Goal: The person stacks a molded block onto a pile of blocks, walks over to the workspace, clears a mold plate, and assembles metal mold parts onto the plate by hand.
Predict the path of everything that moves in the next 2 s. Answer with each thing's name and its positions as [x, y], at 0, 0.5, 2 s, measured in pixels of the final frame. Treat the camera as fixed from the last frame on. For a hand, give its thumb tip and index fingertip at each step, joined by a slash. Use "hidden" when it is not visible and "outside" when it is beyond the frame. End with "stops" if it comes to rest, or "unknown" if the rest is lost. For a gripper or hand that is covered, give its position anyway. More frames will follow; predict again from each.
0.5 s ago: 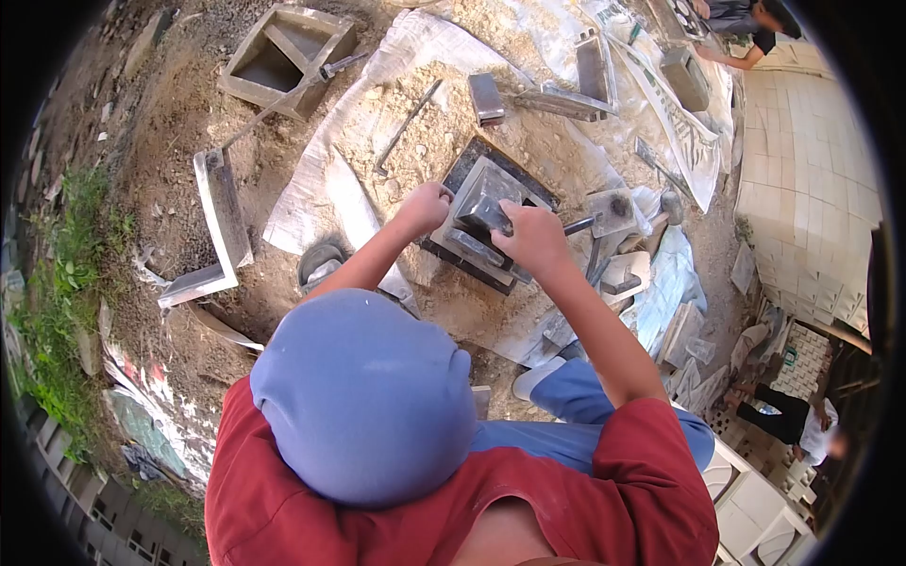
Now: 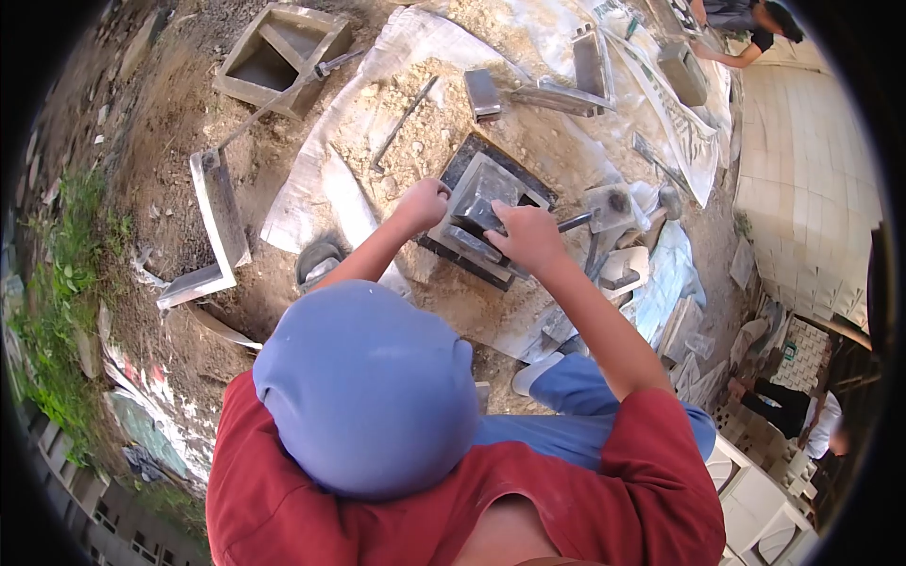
left hand: [442, 196]/[449, 197] [447, 196]/[450, 197] [498, 214]/[471, 191]
right hand: [492, 235]/[500, 210] [492, 236]/[491, 184] [534, 215]/[535, 229]

